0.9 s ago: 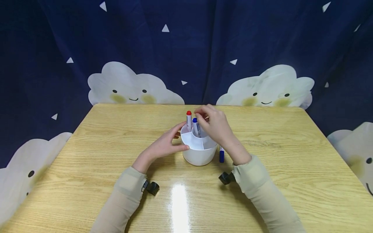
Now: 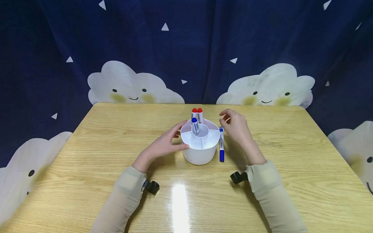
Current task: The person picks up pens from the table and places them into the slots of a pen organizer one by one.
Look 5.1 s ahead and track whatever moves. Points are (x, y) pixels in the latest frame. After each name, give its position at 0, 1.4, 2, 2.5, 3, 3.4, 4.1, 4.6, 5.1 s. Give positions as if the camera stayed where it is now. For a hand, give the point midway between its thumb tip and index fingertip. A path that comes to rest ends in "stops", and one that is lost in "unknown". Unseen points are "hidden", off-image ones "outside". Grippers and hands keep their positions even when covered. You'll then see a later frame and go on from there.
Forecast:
blue-capped white marker: (221, 144) (221, 146) (225, 145) (228, 138) (230, 133) (231, 128) (233, 120) (227, 120) (225, 121)
right hand: (222, 117) (223, 130) (226, 129) (229, 122) (232, 115) (234, 109) (240, 101) (235, 102) (235, 103)

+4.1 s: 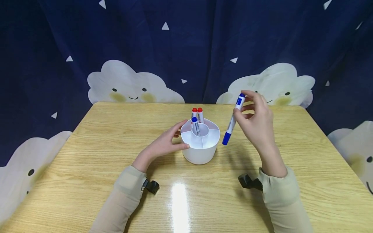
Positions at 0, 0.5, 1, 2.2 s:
blue-capped white marker: (234, 119) (229, 119) (227, 120) (214, 133)
right hand: (240, 101) (236, 101) (235, 103) (217, 122)

